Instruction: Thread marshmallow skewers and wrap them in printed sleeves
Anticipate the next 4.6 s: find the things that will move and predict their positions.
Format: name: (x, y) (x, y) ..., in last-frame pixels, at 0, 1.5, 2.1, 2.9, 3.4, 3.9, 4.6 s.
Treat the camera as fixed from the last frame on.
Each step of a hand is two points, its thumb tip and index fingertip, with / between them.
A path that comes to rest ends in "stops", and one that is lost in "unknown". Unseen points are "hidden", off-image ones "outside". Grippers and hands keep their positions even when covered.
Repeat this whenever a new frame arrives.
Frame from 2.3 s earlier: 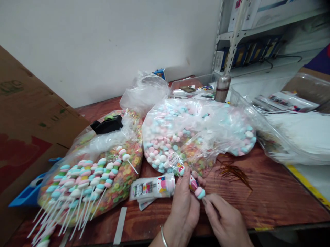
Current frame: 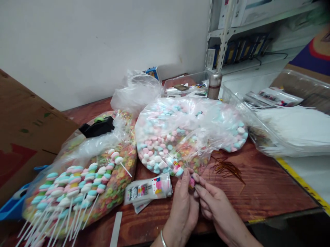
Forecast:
marshmallow candy skewer: (185, 176) (194, 173) (189, 174) (184, 171) (186, 169) (187, 170) (205, 173)
printed clear plastic sleeve: (185, 176) (194, 173) (189, 174) (184, 171) (186, 169) (187, 170) (205, 173)
gold twist tie: hidden hidden hidden (241, 181) (244, 182) (229, 181) (197, 185)
left hand: (185, 170)/(190, 171) (198, 188)/(199, 191) (199, 188)/(201, 188) (186, 183)/(184, 181) (180, 183)/(176, 179) (179, 182)/(177, 180) (191, 188)/(197, 179)
right hand: (196, 186)/(193, 193) (203, 186)/(196, 186) (201, 189)/(201, 203) (242, 186)/(241, 194) (244, 186)/(246, 189) (233, 185)/(232, 191) (204, 198)/(199, 189)

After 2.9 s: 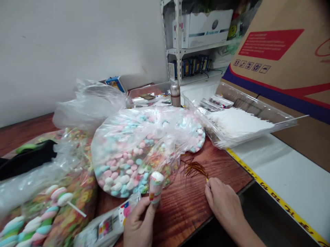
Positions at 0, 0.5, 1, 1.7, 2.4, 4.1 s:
marshmallow candy skewer: (155, 188) (157, 185) (159, 186) (174, 184) (171, 178) hidden
printed clear plastic sleeve: (155, 188) (157, 185) (159, 186) (174, 184) (171, 178) hidden
gold twist tie: (207, 180) (209, 180) (197, 184) (169, 199) (166, 195) hidden
left hand: (157, 202)/(157, 199) (150, 204)/(148, 201) (150, 204)/(149, 201) (163, 206)/(168, 193) (165, 196)/(169, 191) outside
right hand: (208, 185)/(209, 193) (210, 184)/(211, 186) (200, 187)/(200, 193) (176, 212)/(170, 204) (172, 196)/(171, 202) (125, 238)/(119, 238)

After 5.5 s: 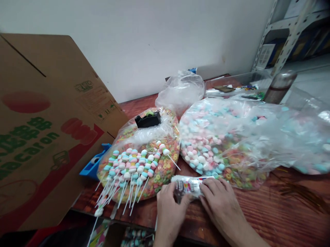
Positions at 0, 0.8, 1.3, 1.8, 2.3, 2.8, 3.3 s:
printed clear plastic sleeve: (190, 185) (169, 183) (205, 186) (205, 191) (202, 193) (191, 201) (141, 212)
left hand: (186, 191)/(181, 190) (155, 179)/(157, 178) (197, 189)/(196, 182) (200, 184)/(199, 184) (192, 186)/(196, 190) (193, 198)/(195, 198) (140, 203)/(138, 208)
right hand: (204, 190)/(199, 187) (205, 193)/(201, 181) (210, 190)/(205, 193) (221, 190)/(223, 199) (233, 224)/(226, 201) (216, 217)/(207, 207) (164, 199)/(159, 197)

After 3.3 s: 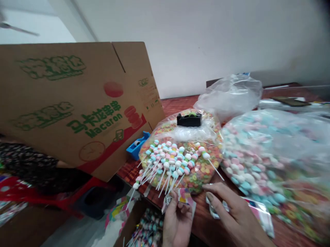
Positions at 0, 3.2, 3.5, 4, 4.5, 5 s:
printed clear plastic sleeve: (179, 199) (307, 208) (326, 222) (316, 213) (323, 215) outside
left hand: (177, 190)/(176, 194) (319, 202)/(318, 203) outside (316, 195)/(316, 201) (317, 204)/(316, 205) outside

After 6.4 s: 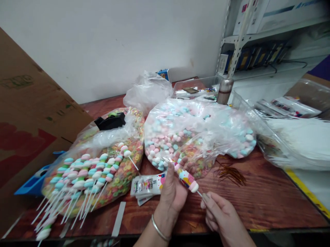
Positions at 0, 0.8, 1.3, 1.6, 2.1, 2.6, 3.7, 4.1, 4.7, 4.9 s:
printed clear plastic sleeve: (181, 173) (176, 174) (176, 175) (180, 177) (178, 177) (180, 177) (188, 177) (188, 174) (182, 180) (151, 169)
marshmallow candy skewer: (185, 177) (180, 178) (180, 179) (182, 179) (181, 180) (183, 179) (189, 178) (188, 174) (182, 180) (151, 169)
left hand: (175, 161)/(179, 156) (175, 159)/(178, 160) (167, 157)/(172, 165) (177, 162)/(182, 167) (171, 158)/(176, 164) (179, 160)/(180, 164) (188, 168)/(194, 170) (199, 182)/(202, 178) (198, 199)/(203, 195) (166, 182)/(167, 184)
right hand: (205, 196)/(203, 210) (203, 199)/(200, 214) (203, 203)/(200, 218) (200, 203)/(198, 211) (203, 206)/(200, 209) (201, 203)/(199, 206) (202, 200)/(197, 200) (201, 186)/(198, 195) (193, 194)/(195, 208) (209, 197)/(204, 198)

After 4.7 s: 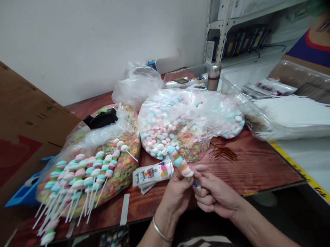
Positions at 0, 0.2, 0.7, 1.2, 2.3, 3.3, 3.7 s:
printed clear plastic sleeve: (180, 163) (149, 156) (175, 169) (195, 159) (193, 151) (195, 161) (192, 168)
marshmallow candy skewer: (180, 163) (149, 156) (175, 169) (195, 159) (193, 151) (195, 161) (192, 168)
gold twist tie: hidden hidden hidden (186, 169) (195, 166) (196, 177) (197, 182)
left hand: (195, 175)/(200, 172) (165, 165)/(166, 167) (164, 179)/(172, 174) (180, 174)/(185, 165) (190, 165)/(194, 160) (193, 168)/(196, 163) (185, 176)/(201, 171)
right hand: (191, 173)/(194, 185) (205, 173)/(202, 175) (202, 182)/(202, 188) (189, 171)/(191, 182) (194, 166)/(193, 171) (194, 170)/(194, 176) (198, 180)/(205, 188)

